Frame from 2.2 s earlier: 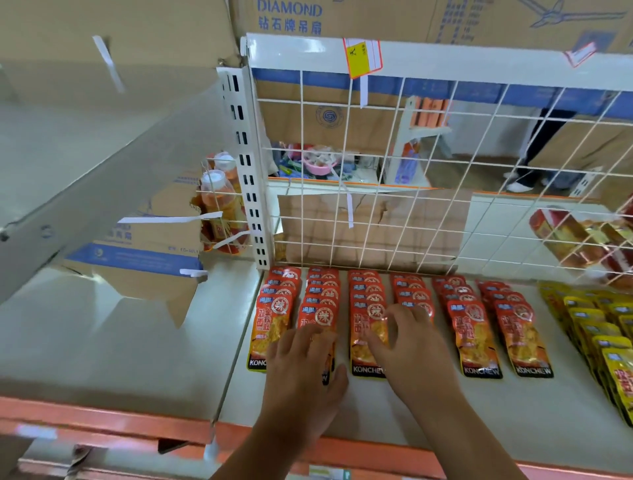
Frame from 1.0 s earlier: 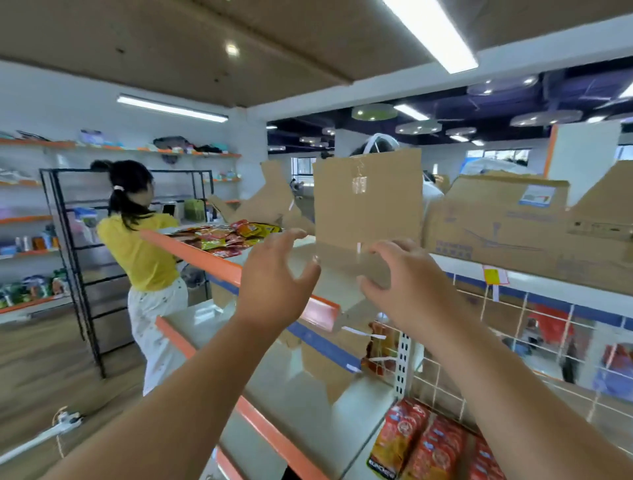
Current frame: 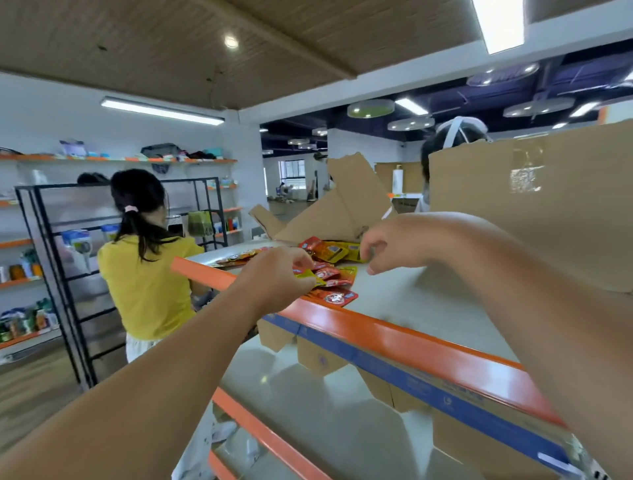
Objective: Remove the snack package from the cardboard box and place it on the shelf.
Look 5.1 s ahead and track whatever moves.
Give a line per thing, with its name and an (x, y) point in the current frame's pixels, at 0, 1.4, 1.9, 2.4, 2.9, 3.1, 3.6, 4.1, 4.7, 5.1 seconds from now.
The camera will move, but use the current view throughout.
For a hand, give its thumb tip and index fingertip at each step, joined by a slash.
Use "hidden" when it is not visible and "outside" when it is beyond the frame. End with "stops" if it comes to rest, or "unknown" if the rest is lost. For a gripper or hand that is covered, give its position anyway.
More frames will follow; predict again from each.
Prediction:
red Konchew snack packet: hidden (403, 290) (423, 289) (382, 280) (387, 276) (387, 276) (385, 278) (436, 243) hidden outside
yellow Konchew snack packet: hidden (364, 286) (365, 292) (416, 297) (432, 291) (440, 295) (443, 282) (504, 264) hidden hidden
left hand: (316, 277)/(317, 267) (368, 260)/(362, 260) (365, 282)/(368, 270) (380, 270)/(384, 267) (378, 280)/(395, 271) (380, 278)/(395, 265) (379, 277)/(394, 265) (419, 255)/(439, 242) unknown
right hand: (364, 268)/(363, 259) (399, 266)/(411, 266) (394, 276)/(411, 266) (398, 279)/(403, 279) (408, 288)/(420, 275) (414, 291)/(437, 277) (421, 285)/(434, 274) (487, 270)/(503, 258) unknown

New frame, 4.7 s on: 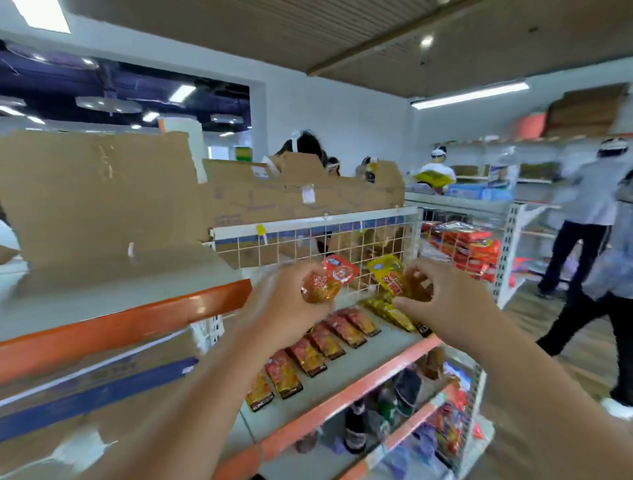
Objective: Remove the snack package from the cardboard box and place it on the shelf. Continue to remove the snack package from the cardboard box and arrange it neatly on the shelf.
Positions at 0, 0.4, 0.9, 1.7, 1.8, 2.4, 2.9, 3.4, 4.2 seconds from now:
red Konchew snack packet: (324, 283) (343, 321) (324, 316) (315, 349) (316, 352) (313, 357) stops
yellow Konchew snack packet: (398, 282) (418, 313) (370, 305) (327, 312) (325, 314) (335, 316) (336, 322) (363, 315) (412, 315)
left hand: (335, 299)/(327, 265) (356, 335)/(345, 308) (335, 322)/(322, 303) (331, 353)/(311, 347) (332, 354)/(311, 350) (327, 357)/(306, 355) (328, 354)/(305, 353) (362, 336)/(348, 330) (402, 325)/(392, 318)
right hand: (391, 301)/(402, 284) (415, 329)/(422, 315) (366, 314)/(370, 301) (327, 317)/(327, 310) (327, 321)/(327, 313) (335, 323)/(334, 314) (336, 328)/(334, 318) (364, 321)/(362, 312) (415, 320)/(415, 314)

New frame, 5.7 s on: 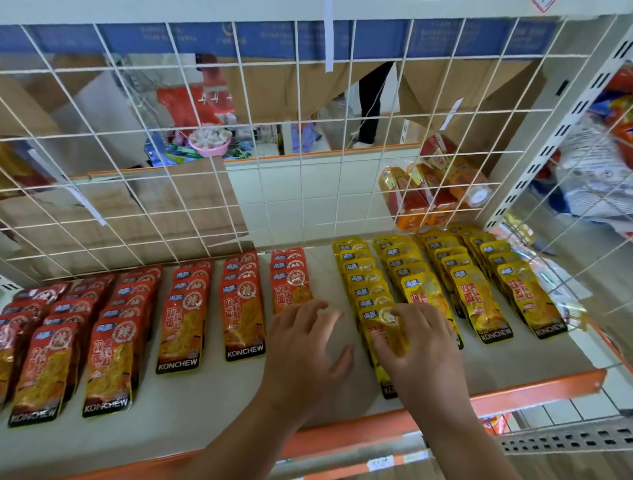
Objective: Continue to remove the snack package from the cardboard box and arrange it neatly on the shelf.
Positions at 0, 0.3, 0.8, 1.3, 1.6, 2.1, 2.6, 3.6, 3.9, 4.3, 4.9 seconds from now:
left hand: (348, 344)/(336, 315) (291, 342)/(279, 309) outside unknown
right hand: (374, 334)/(390, 315) (339, 313)/(349, 290) outside unknown

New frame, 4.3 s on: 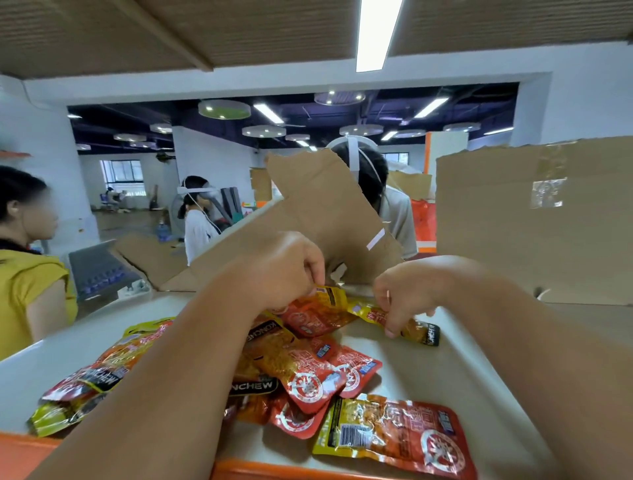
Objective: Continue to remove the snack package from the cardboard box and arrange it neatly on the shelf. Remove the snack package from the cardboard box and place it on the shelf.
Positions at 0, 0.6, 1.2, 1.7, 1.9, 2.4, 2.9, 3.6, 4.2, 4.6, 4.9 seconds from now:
red Konchew snack packet: (312, 315) (338, 332) (358, 323) (558, 263) outside outside outside outside outside outside outside
yellow Konchew snack packet: (396, 322) (405, 323) (420, 318) outside outside hidden hidden outside outside outside outside
left hand: (310, 285)/(321, 286) (364, 341)/(346, 308) (357, 332)/(353, 311) (576, 295)/(557, 261) outside unknown
right hand: (386, 333)/(390, 313) (389, 330)/(396, 310) (402, 326)/(408, 311) outside outside unknown

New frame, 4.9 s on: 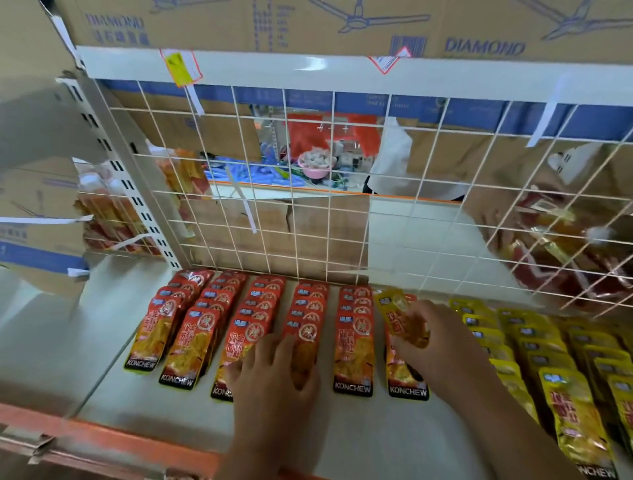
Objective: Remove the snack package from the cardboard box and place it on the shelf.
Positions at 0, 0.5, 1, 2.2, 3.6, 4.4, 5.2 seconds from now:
red Konchew snack packet: (302, 351) (297, 337) (291, 366) stops
yellow Konchew snack packet: (404, 319) (405, 341) (559, 405) (570, 422) hidden hidden hidden
left hand: (315, 369)/(296, 345) (330, 373)/(317, 344) (494, 420)/(481, 378) (510, 426)/(502, 397) unknown
right hand: (390, 337)/(402, 314) (391, 362)/(405, 335) (538, 420)/(565, 394) (558, 449)/(595, 430) unknown

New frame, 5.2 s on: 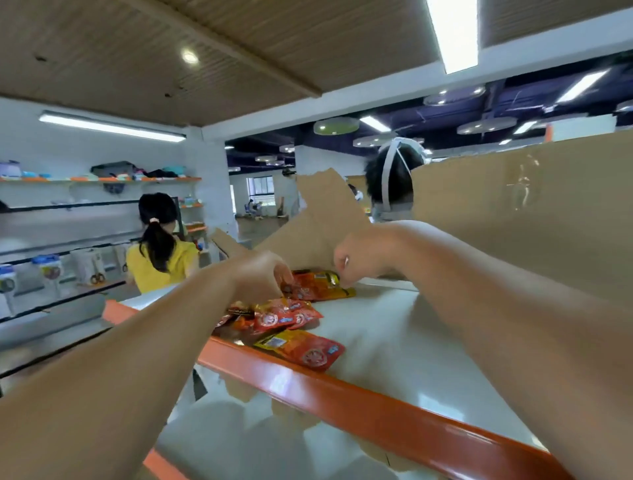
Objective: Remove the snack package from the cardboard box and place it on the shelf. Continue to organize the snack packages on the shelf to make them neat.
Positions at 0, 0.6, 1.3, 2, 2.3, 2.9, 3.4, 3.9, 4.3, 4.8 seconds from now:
red Konchew snack packet: (277, 318) (286, 304) (321, 301) (324, 295) (328, 289) (518, 286) hidden hidden hidden hidden
red Konchew snack packet: (312, 285) (312, 284) (367, 300) (371, 298) (379, 295) outside hidden hidden hidden hidden
left hand: (269, 292)/(294, 282) (268, 313)/(292, 290) (316, 313)/(324, 296) (321, 303)/(341, 286) (322, 298)/(341, 284) (508, 314)/(521, 290) unknown
right hand: (339, 279)/(346, 276) (326, 301)/(324, 295) (369, 313)/(374, 289) (371, 304)/(381, 296) (371, 302)/(386, 294) outside unknown

